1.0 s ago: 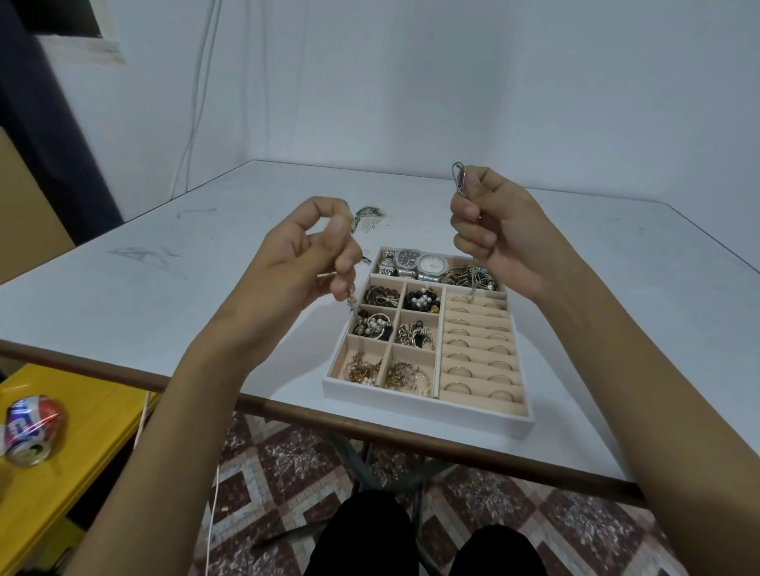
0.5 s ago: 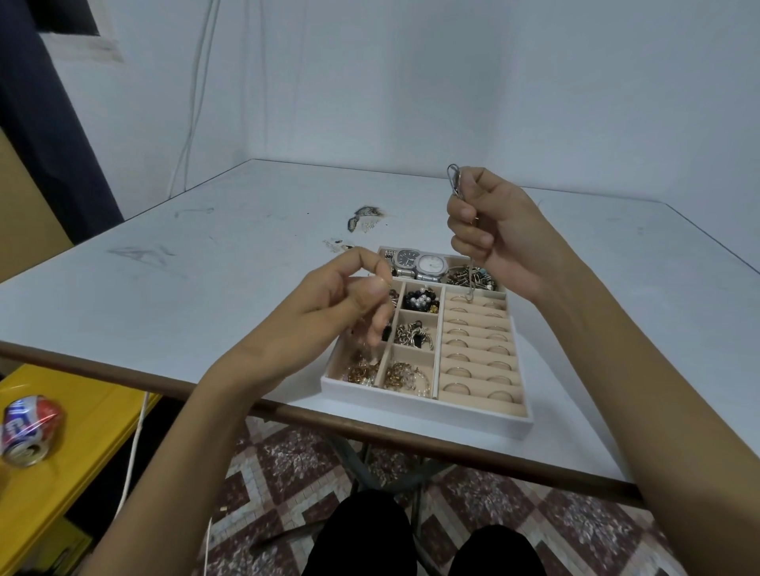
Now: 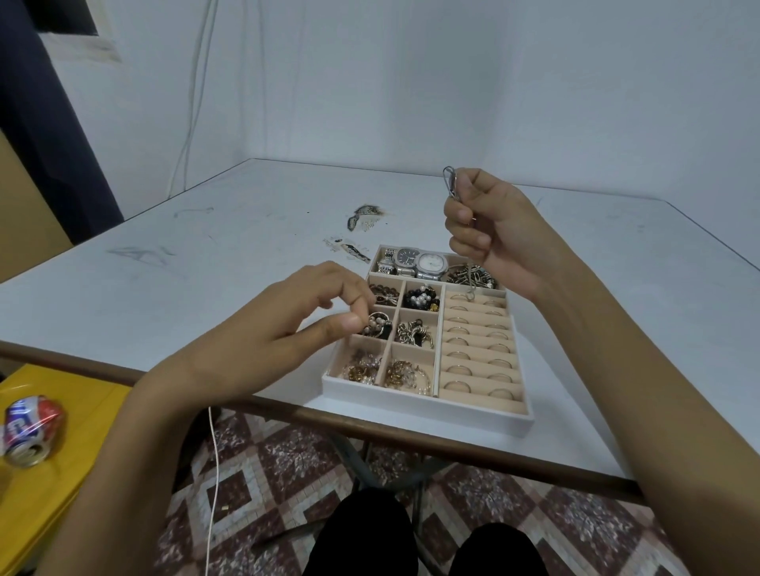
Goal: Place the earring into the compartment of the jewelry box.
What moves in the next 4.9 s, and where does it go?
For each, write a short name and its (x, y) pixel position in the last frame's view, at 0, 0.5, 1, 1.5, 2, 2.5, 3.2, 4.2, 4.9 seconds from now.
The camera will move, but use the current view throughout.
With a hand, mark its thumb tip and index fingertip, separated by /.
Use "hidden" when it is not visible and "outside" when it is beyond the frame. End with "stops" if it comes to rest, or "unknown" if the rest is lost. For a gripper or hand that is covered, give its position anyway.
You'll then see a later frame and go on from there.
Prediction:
silver loop dangling earring: (450, 184) (447, 187) (445, 188) (459, 151) (400, 195) (393, 261) (419, 315) (407, 329) hidden
left hand: (366, 313)/(370, 323) (361, 347)/(361, 356) (372, 343)/(379, 347) (343, 287)/(357, 274) (341, 313)/(358, 280) (343, 311)/(353, 282) stops
right hand: (452, 181)/(464, 191) (450, 184)/(459, 195) (447, 186)/(459, 197) (452, 165)/(459, 161) (406, 197)/(403, 200) (399, 267)/(380, 258) (414, 317)/(405, 313) (408, 320)/(398, 317) (408, 256)/(405, 258)

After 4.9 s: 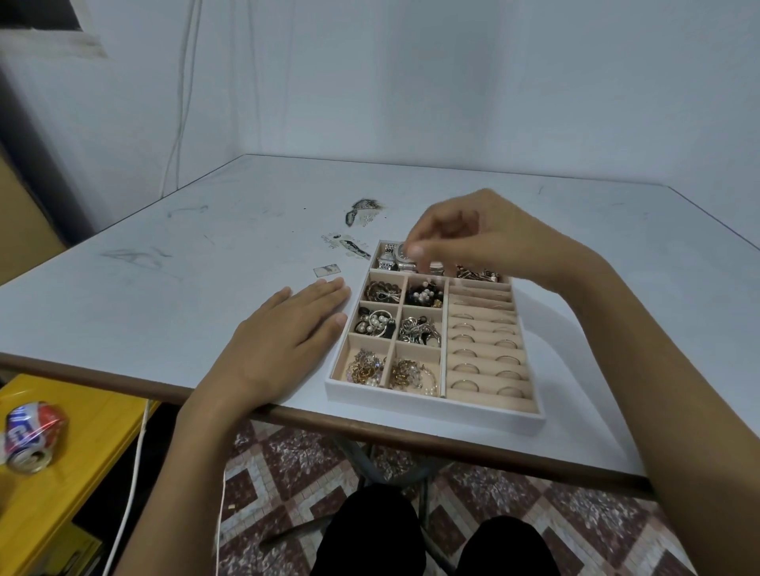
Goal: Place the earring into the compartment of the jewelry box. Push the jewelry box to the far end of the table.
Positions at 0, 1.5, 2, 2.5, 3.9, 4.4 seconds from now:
white jewelry box: (438, 334) (438, 334) (438, 331) (437, 330) (453, 253) (454, 239)
left hand: (340, 313)/(353, 281) (333, 277)/(363, 277) unknown
right hand: (410, 251)/(407, 253) (505, 234)/(516, 230) (517, 270)/(523, 257) (488, 273)/(511, 255) (482, 226)/(488, 230) (485, 212)/(484, 217)

